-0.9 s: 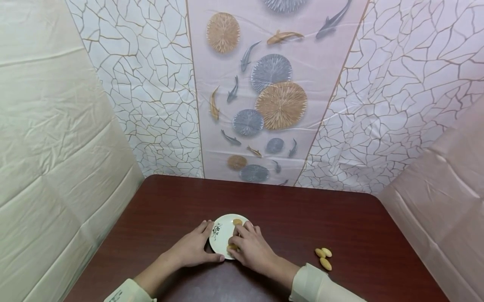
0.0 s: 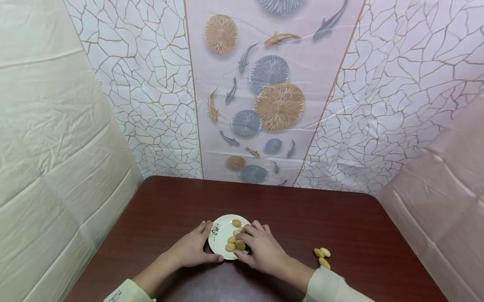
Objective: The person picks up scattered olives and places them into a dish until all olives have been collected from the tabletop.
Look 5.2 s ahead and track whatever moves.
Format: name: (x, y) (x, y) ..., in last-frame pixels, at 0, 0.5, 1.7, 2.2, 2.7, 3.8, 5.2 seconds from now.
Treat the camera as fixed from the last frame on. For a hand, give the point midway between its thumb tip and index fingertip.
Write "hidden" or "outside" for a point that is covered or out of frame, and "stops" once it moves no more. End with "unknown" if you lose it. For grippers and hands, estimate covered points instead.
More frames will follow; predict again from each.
yellow olive: (318, 253) (318, 253) hidden hidden (320, 252) (318, 250) (307, 246)
right hand: (240, 245) (257, 247) (293, 246) (306, 249) (318, 252) (317, 249) (306, 247)

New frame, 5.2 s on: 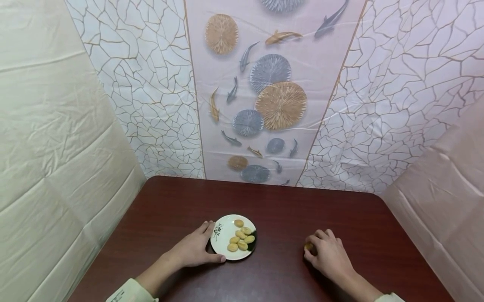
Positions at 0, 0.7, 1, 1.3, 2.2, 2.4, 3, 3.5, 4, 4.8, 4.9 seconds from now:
yellow olive: (310, 247) (300, 242) (287, 237) (272, 233) (243, 229) (237, 230) (232, 230) (232, 230) (228, 235) stops
right hand: (309, 248) (300, 243) (288, 237) (275, 234) (243, 229) (238, 228) (235, 227) (235, 228) (239, 228) (270, 234) (274, 236)

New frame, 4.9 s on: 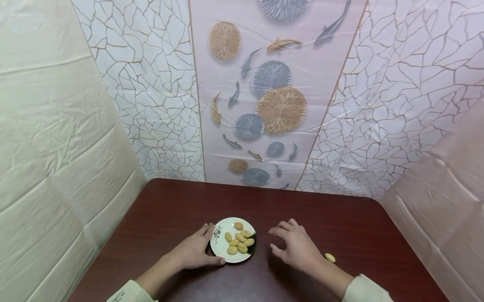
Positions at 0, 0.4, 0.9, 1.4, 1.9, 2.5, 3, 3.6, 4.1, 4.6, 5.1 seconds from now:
yellow olive: hidden hidden hidden hidden (328, 267) (318, 259) (301, 252) (284, 244) (271, 236) (260, 232) (250, 230)
right hand: (274, 238) (293, 242) (315, 249) (327, 261) (328, 267) (319, 258) (303, 251) (286, 245) (273, 237) (262, 232) (252, 230)

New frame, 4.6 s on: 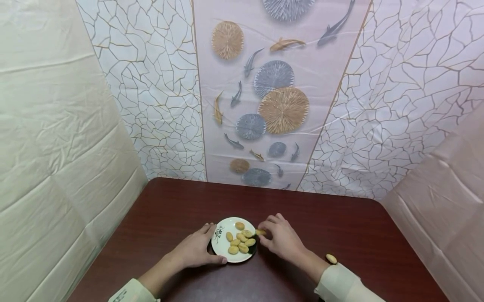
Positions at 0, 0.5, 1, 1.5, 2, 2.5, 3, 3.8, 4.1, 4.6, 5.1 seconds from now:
yellow olive: (261, 232) (251, 230) (240, 229) (235, 228) stops
pale yellow olive: (331, 258) (331, 258) (331, 258) (331, 258) (331, 258) (331, 258) (331, 258) (331, 258) (332, 258) (333, 259) (324, 251)
right hand: (264, 233) (253, 230) (243, 229) (238, 228) (239, 227) (265, 233) (295, 241) (327, 254) (327, 255) (332, 256) (324, 249)

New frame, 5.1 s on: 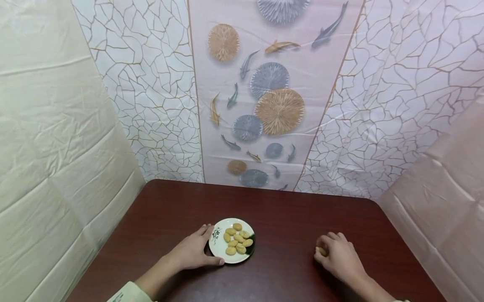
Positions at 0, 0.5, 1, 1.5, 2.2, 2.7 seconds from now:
pale yellow olive: (321, 250) (293, 239) (274, 235) (254, 235) (230, 242) (226, 242)
right hand: (321, 249) (293, 238) (276, 235) (256, 235) (231, 242) (227, 241)

